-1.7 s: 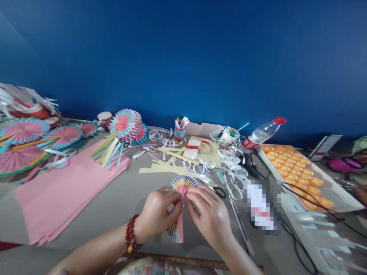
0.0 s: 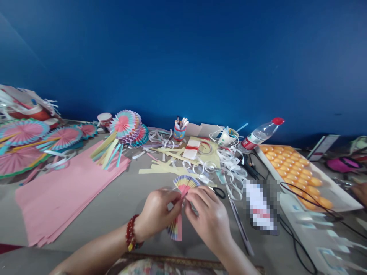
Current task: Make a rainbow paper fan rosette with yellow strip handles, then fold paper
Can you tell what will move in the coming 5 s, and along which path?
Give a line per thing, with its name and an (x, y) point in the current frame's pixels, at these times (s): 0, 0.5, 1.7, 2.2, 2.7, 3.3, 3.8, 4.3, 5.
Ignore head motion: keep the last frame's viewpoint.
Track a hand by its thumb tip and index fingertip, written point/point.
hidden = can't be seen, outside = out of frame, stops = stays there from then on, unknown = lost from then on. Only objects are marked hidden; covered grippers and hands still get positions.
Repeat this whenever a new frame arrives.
rainbow pleated paper fan: (182, 198) (180, 195) (181, 192) (183, 191) (184, 192) (184, 189) stops
left hand: (179, 200)/(177, 208) (177, 197)/(178, 206) (180, 191)/(181, 192) (177, 187)/(180, 189) (178, 188)/(179, 190) (176, 186)/(179, 185) stops
right hand: (191, 198)/(186, 204) (212, 197)/(208, 201) (191, 217)/(185, 216) (196, 218)/(190, 218) (210, 210)/(208, 206) (209, 207)/(202, 205) (208, 211)/(201, 211) (209, 212)/(203, 211) (204, 208)/(199, 209)

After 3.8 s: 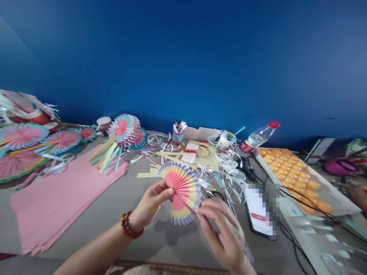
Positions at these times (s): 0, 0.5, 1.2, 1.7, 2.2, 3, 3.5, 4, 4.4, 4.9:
right hand: (206, 215)/(198, 216) (206, 217)/(200, 216) (202, 213)/(197, 214) (204, 214)/(200, 214) (205, 211)/(201, 212) (205, 210)/(196, 205) (205, 212)/(196, 208) (204, 210)/(195, 209) (205, 208)/(199, 209) (207, 205)/(202, 207)

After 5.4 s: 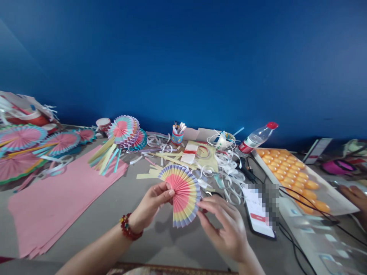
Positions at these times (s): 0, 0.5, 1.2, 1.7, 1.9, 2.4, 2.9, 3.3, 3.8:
left hand: (174, 190)/(174, 193) (176, 195)/(176, 195) (180, 197)/(180, 198) (181, 197)/(180, 200) (181, 197)/(180, 198) (179, 194)/(178, 195) (176, 192)/(175, 193) (176, 193)/(175, 194) (173, 190)/(172, 191)
right hand: (203, 211)/(198, 207) (203, 208)/(197, 206) (193, 202)/(189, 204) (188, 199)/(184, 204) (185, 200)/(182, 204) (192, 198)/(186, 198) (196, 198)/(194, 198) (199, 198)/(195, 200) (205, 198)/(202, 201)

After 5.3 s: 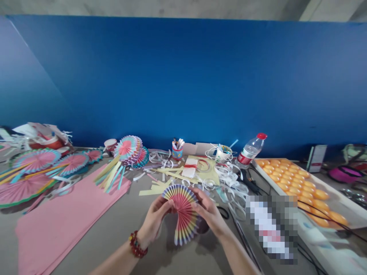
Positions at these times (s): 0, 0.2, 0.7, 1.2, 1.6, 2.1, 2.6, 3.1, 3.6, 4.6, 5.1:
rainbow pleated paper fan: (182, 210) (183, 213) (188, 232) (182, 195) (184, 202) (182, 201) (181, 208) (177, 210) (180, 206) (174, 215) (171, 217)
left hand: (172, 200)/(173, 202) (173, 203)/(174, 202) (178, 218)/(182, 211) (174, 201)/(173, 192) (177, 208)/(176, 195) (173, 201)/(174, 192) (172, 203)/(173, 192) (173, 201)/(173, 193) (175, 201)/(174, 193) (170, 203)/(170, 195) (170, 206)/(169, 193)
right hand: (192, 201)/(188, 189) (189, 205)/(188, 190) (190, 217)/(183, 200) (187, 207)/(184, 201) (183, 208)/(183, 207) (193, 199)/(191, 197) (192, 203)/(190, 201) (186, 206)/(185, 207) (184, 211)/(183, 208) (180, 221)/(177, 214) (179, 220)/(177, 216)

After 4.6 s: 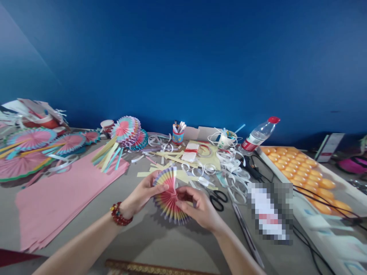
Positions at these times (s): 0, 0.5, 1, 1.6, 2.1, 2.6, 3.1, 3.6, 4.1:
rainbow pleated paper fan: (171, 196) (169, 197) (169, 198) (166, 203) (164, 209) (163, 210) (152, 212) (148, 215) (148, 215)
left hand: (168, 184)/(168, 177) (167, 188)/(167, 175) (168, 185)/(166, 174) (169, 190)/(169, 178) (163, 210)/(169, 200) (163, 213)/(166, 200) (148, 213)/(155, 203) (149, 212)/(154, 206) (149, 212)/(154, 208)
right hand: (177, 202)/(174, 195) (177, 201)/(174, 197) (180, 200)/(175, 201) (180, 205)/(177, 209) (174, 210)/(172, 212) (171, 214)/(164, 196) (164, 199)/(158, 198) (161, 201)/(159, 202) (157, 209)/(157, 208)

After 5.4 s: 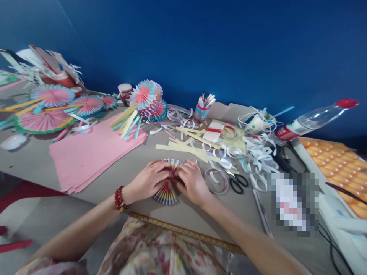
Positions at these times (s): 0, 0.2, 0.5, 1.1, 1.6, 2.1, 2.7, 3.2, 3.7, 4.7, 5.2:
left hand: (167, 177)/(174, 178) (169, 179)/(176, 177) (168, 179)/(175, 178) (168, 181)/(179, 175) (168, 181)/(179, 176) (169, 181)/(178, 179) (167, 181)/(177, 180) (173, 177)/(176, 177) (171, 176)/(177, 177) (168, 180)/(176, 168) (167, 179)/(174, 173)
right hand: (176, 180)/(175, 179) (175, 185)/(175, 183) (174, 191)/(174, 189) (178, 187)/(180, 189) (182, 179)/(183, 181) (180, 178)/(182, 180) (180, 175)/(181, 177) (181, 175)/(181, 178) (181, 179)/(180, 179) (173, 178)/(172, 178) (172, 179)/(171, 179)

